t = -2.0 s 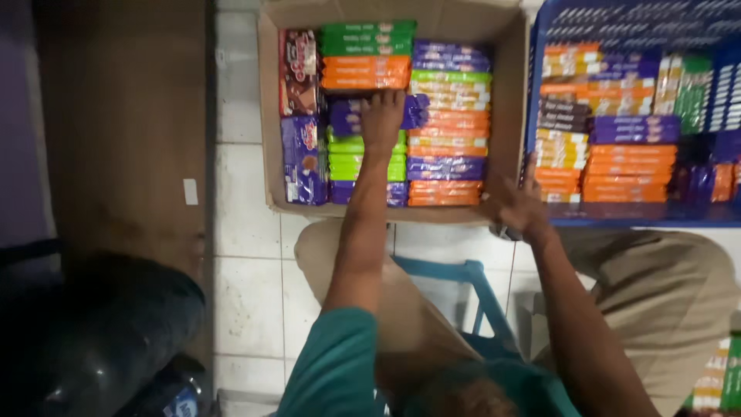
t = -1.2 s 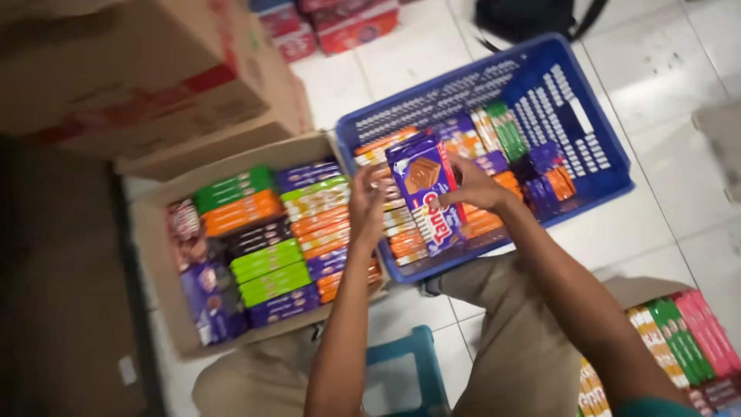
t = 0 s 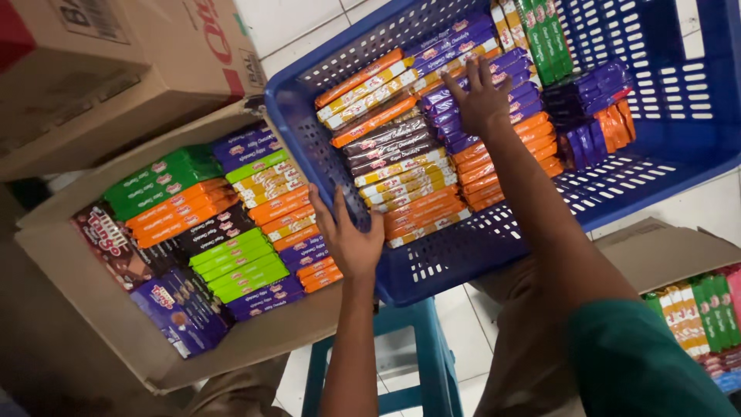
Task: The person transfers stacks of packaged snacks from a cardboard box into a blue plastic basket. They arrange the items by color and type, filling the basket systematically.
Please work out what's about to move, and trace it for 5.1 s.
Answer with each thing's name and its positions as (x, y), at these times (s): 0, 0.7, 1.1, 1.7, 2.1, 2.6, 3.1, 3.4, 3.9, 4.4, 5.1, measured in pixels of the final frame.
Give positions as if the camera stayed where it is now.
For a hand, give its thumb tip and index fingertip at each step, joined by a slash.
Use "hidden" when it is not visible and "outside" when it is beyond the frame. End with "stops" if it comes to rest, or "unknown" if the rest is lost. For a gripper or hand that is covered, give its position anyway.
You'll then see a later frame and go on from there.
stack of orange wafer packs: (182, 213) (182, 213) (182, 213) (182, 213) (203, 204) (209, 240) (404, 279) (477, 133) (495, 19) (460, 30) (457, 23)
left hand: (371, 206)/(341, 186) (367, 217)/(334, 192) (286, 207)/(280, 180) (218, 219)/(175, 190) (220, 206)/(201, 187) (221, 239)/(199, 214) (347, 248)/(372, 221) (378, 205)/(348, 179) (372, 206)/(356, 189) (374, 204)/(364, 189) (384, 211)/(366, 193)
right hand: (460, 109)/(444, 71) (379, 227)/(371, 186) (346, 293)/(343, 245) (357, 303)/(344, 256) (357, 307)/(352, 245) (332, 317)/(336, 259) (408, 265)/(437, 174) (484, 105)/(524, 54) outside (441, 24)/(485, 3) (391, 158)/(381, 131)

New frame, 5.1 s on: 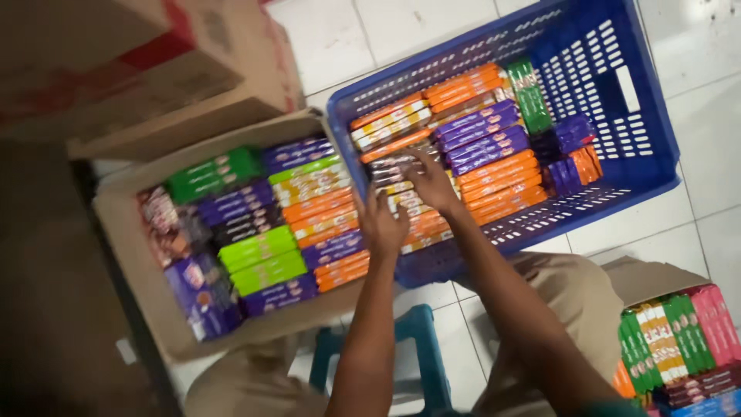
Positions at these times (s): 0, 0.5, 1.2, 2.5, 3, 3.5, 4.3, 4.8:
stack of dark green wafer packs: (214, 174) (214, 174) (220, 158) (397, 244) (542, 119) (570, 58) (547, 64) (538, 70)
left hand: (398, 208)/(385, 191) (318, 231)/(315, 202) (234, 167)/(223, 139) (399, 247)/(384, 232) (417, 215)/(387, 193) (412, 215)/(390, 206) stops
right hand: (406, 168)/(401, 148) (367, 282)/(386, 230) (378, 287)/(380, 242) (396, 249)/(411, 188) (528, 132)/(562, 104) (552, 73)/(593, 47) (541, 87)/(565, 45) (526, 85)/(553, 54)

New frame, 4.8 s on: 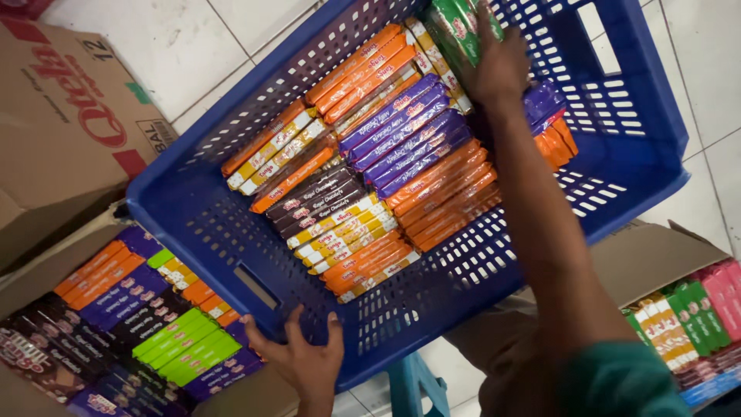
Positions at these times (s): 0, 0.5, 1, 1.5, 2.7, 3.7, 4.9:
stack of purple wafer packs: (125, 396) (125, 396) (125, 396) (125, 396) (132, 395) (124, 403) outside
left hand: (328, 313)/(299, 310) (329, 313)/(300, 310) (331, 324)/(274, 303) (187, 374)/(159, 359) (128, 393)/(105, 395) (146, 387)/(82, 407) outside
right hand: (453, 59)/(482, 3) (449, 83)/(477, 29) (334, 242)/(314, 198) (310, 381)/(298, 342) (314, 407)/(315, 353) (312, 405)/(312, 355) outside

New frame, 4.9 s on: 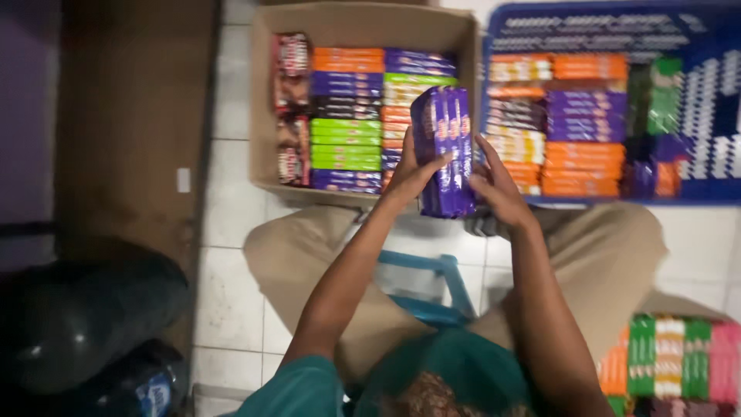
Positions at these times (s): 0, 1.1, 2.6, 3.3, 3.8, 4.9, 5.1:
stack of purple wafer packs: (443, 152) (637, 100) (529, 49) stops
stack of dark brown wafer packs: (292, 72) (292, 72) (292, 72) (292, 72) (292, 72) (360, 77) (437, 91)
left hand: (455, 154)/(417, 125) (500, 136)/(493, 126) (505, 127)/(499, 124) (497, 125)/(489, 91) (333, 119)/(312, 92) (366, 88)/(352, 87) (438, 118)/(407, 96)
right hand: (473, 179)/(482, 138) (626, 121)/(660, 96) (532, 77)/(524, 42) (489, 134)/(495, 117) (418, 218)/(424, 191) (426, 175)/(430, 164) (459, 124)/(475, 108)

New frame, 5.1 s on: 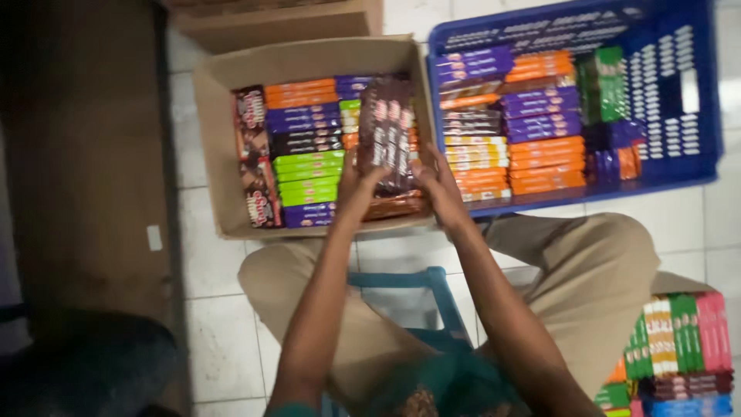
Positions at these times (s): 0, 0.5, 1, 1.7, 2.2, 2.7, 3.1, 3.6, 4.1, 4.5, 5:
stack of dark brown wafer packs: (388, 136) (525, 124) (479, 102) (476, 95) stops
left hand: (392, 164)/(360, 142) (468, 174)/(439, 133) (447, 179)/(433, 151) (450, 173)/(432, 149) (455, 181)/(448, 161) (295, 198)/(285, 181) (293, 198)/(257, 181) (269, 175)/(266, 160) (289, 165)/(289, 164) (289, 159)/(291, 155) (281, 155)/(284, 149)
right hand: (415, 165)/(430, 143) (514, 141)/(546, 106) (489, 131)/(472, 91) (453, 108)/(455, 87) (451, 135)/(445, 139) (427, 190)/(448, 157) (427, 185)/(449, 152) (427, 189)/(450, 152) (423, 190)/(447, 154) stops

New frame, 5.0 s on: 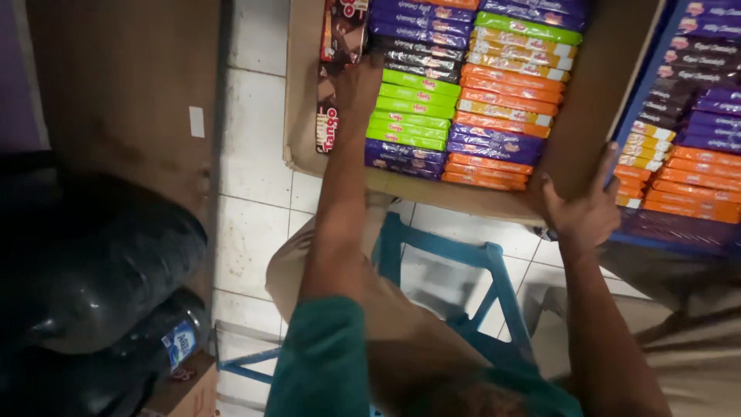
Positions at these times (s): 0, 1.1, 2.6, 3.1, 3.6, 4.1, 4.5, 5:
stack of lime green wafer packs: (418, 93) (422, 92) (681, 138) (660, 103) (695, 100) stops
left hand: (370, 67)/(376, 61) (448, 104)/(420, 62) (572, 207)/(571, 150) (569, 199)/(571, 150) (574, 204)/(571, 152) (427, 119)/(425, 122) (411, 136)/(429, 121) (401, 114)/(441, 103)
right hand: (544, 174)/(617, 146) (537, 173)/(610, 143) (663, 163)/(678, 119) (613, 127)/(642, 77) (601, 158)/(605, 140) (568, 170)/(626, 148) (558, 177)/(618, 155) (555, 179)/(626, 153)

